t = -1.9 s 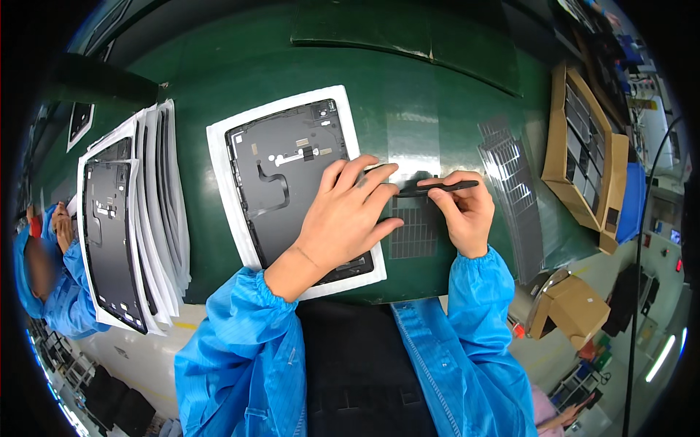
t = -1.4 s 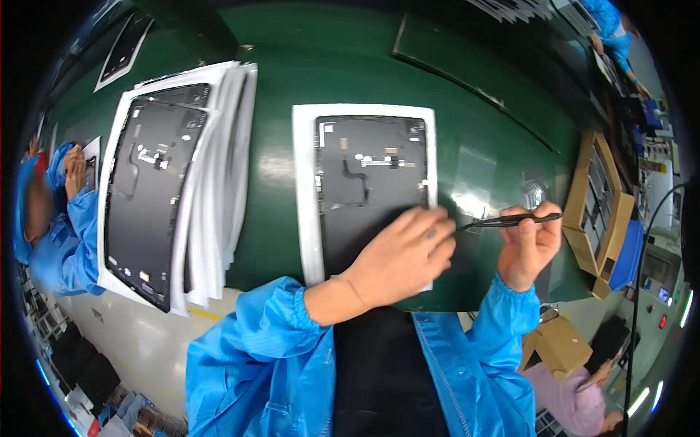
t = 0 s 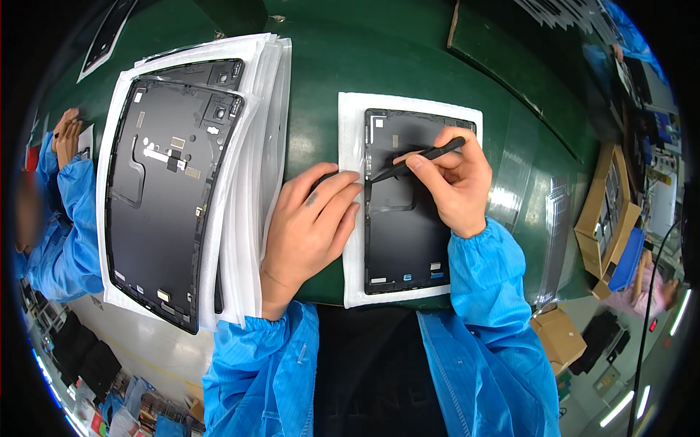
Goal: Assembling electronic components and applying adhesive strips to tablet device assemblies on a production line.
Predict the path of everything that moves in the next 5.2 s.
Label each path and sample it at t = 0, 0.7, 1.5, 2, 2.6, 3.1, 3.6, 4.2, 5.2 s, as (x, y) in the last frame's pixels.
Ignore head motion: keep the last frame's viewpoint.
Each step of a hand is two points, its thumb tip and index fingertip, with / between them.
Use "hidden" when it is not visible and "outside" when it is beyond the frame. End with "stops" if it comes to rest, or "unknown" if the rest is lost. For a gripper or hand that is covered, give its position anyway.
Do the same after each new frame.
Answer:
black tweezers: (420, 160) (416, 154) (424, 145) (433, 136) (539, 213) (524, 224) (523, 225) (530, 227) (421, 111)
small black adhesive strip: hidden hidden hidden hidden hidden hidden hidden (494, 226) (370, 142)
left hand: (350, 206)/(354, 186) (343, 208)/(365, 194) (341, 190)/(364, 181) (339, 186)/(363, 187) (416, 200)/(433, 186) (488, 241)/(500, 206) (488, 242)/(498, 215) (487, 242)/(494, 215) (350, 152)/(354, 129)
right hand: (410, 157)/(432, 137) (404, 155)/(425, 137) (418, 142)/(439, 128) (430, 132)/(449, 121) (533, 214)/(543, 208) (517, 225)/(527, 220) (517, 224)/(528, 219) (533, 225)/(544, 224) (416, 108)/(434, 89)

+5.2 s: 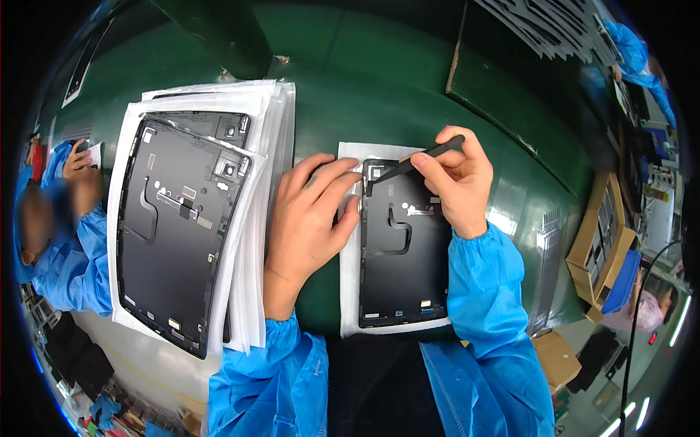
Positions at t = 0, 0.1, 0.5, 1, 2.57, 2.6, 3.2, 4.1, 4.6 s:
left hand: (349, 198)/(354, 176) (348, 198)/(354, 176) (350, 202)/(355, 181) (348, 203)/(352, 195) (347, 203)/(350, 193) (347, 203)/(350, 193) (347, 203)/(350, 193) (346, 207)/(359, 195) (345, 205)/(356, 196)

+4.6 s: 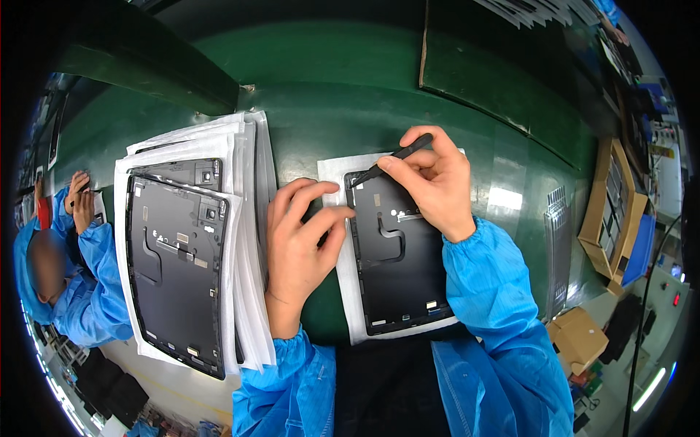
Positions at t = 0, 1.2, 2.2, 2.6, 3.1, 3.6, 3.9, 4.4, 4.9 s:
black tweezers: (392, 161) (394, 147) (540, 179) (539, 171) (530, 164) (533, 159) (536, 161) (538, 169) (527, 191)
black tablet housing with white foam sheet: (402, 247) (402, 247) (326, 18) (339, 15) stops
black tablet housing with white foam sheet: (176, 270) (176, 270) (176, 270) (176, 270) (166, 236) (210, 271) (414, 183) (414, 201) (414, 201)
left hand: (336, 220)/(343, 210) (343, 270)/(315, 261) (271, 17)/(267, 6) (192, 250)/(162, 228) (109, 269)/(106, 272) (162, 356)/(131, 299) (376, 208)/(368, 176) (387, 239)/(394, 202) (460, 284)/(482, 252)
right hand: (383, 159)/(398, 144) (390, 145)/(403, 131) (539, 175)/(543, 174) (541, 170)/(544, 168) (530, 159)/(535, 158) (535, 153)/(537, 151) (538, 156)/(539, 155) (532, 166)/(536, 163) (529, 190)/(533, 180)

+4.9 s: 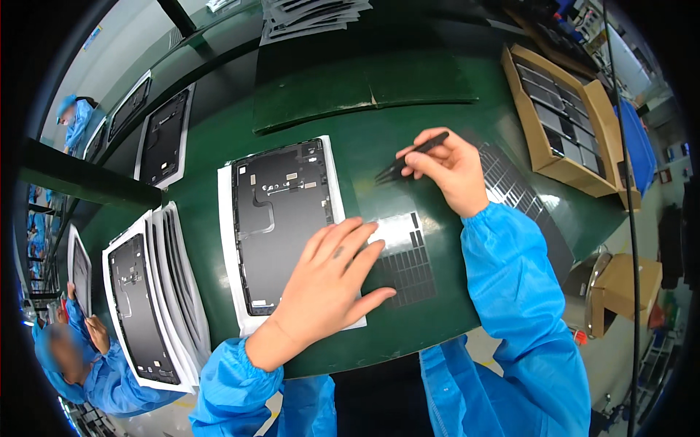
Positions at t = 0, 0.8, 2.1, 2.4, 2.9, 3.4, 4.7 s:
black tweezers: (412, 156) (418, 227) (430, 226) (430, 227) (424, 233) (454, 214) (451, 202)
black tablet housing with white foam sheet: (287, 224) (287, 224) (287, 224) (287, 224) (287, 224) (287, 224) (301, 238)
left hand: (382, 292)/(380, 245) (389, 282)/(376, 248) (401, 283)/(390, 253) (388, 287)/(372, 262) (391, 286)/(377, 262) (399, 275)/(387, 243) (274, 261)/(242, 224)
right hand: (412, 155)/(413, 142) (415, 236)/(416, 222) (431, 232)/(435, 223) (425, 235)/(429, 221) (418, 242)/(420, 230) (457, 213)/(461, 202) (450, 205)/(450, 196)

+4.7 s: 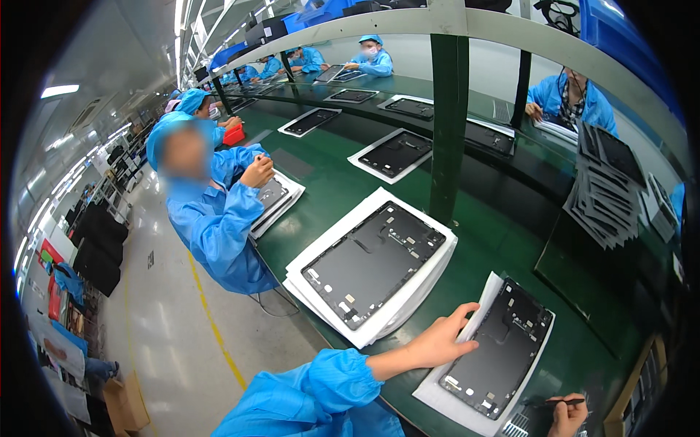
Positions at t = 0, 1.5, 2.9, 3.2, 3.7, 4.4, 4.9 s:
black tweezers: (560, 402) (500, 371) (493, 371) (493, 371) (502, 360) (508, 349) (585, 386)
black tablet housing with white foam sheet: (498, 350) (493, 373) stops
small black adhesive strip: hidden (461, 385) (457, 382) (456, 381) (464, 370) hidden hidden
left hand: (474, 345)/(476, 304) (434, 401)/(440, 390) (434, 400)/(449, 391) (434, 400)/(448, 391) (429, 394)/(451, 380) (428, 396)/(444, 377) (431, 396)/(447, 387)
right hand: (558, 404)/(563, 398) (495, 373)/(507, 359) (485, 373)/(497, 362) (483, 372)/(495, 363) (501, 359)/(512, 349) (501, 351)/(513, 342) (588, 385)/(597, 378)

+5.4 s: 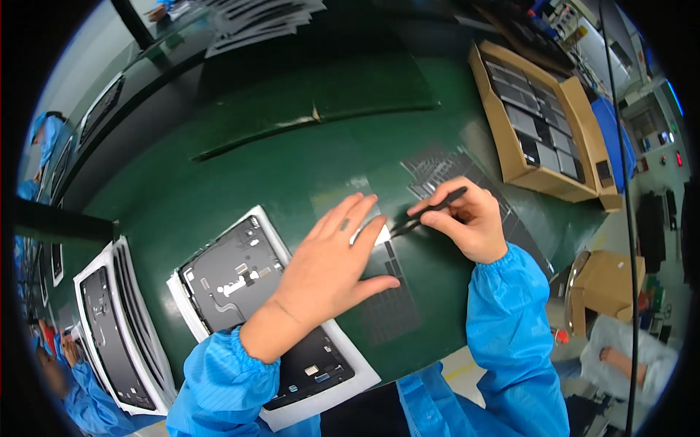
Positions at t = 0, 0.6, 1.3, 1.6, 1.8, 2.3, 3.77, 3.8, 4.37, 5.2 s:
black tweezers: (429, 211) (429, 216) (431, 214) (435, 212) (432, 212) (449, 212) (217, 276) (218, 276) (218, 275) (207, 262)
small black adhesive strip: hidden (393, 250) (393, 250) (395, 250) (395, 249) (402, 253) (210, 323) (211, 323) (215, 322) hidden
right hand: (425, 216)/(432, 202) (424, 217)/(429, 200) (428, 215)/(431, 200) (433, 212)/(437, 197) (430, 211)/(437, 197) (454, 204)/(464, 187) (216, 281)/(209, 258) (217, 281)/(210, 259) (213, 282)/(212, 261) (201, 270)/(204, 251)

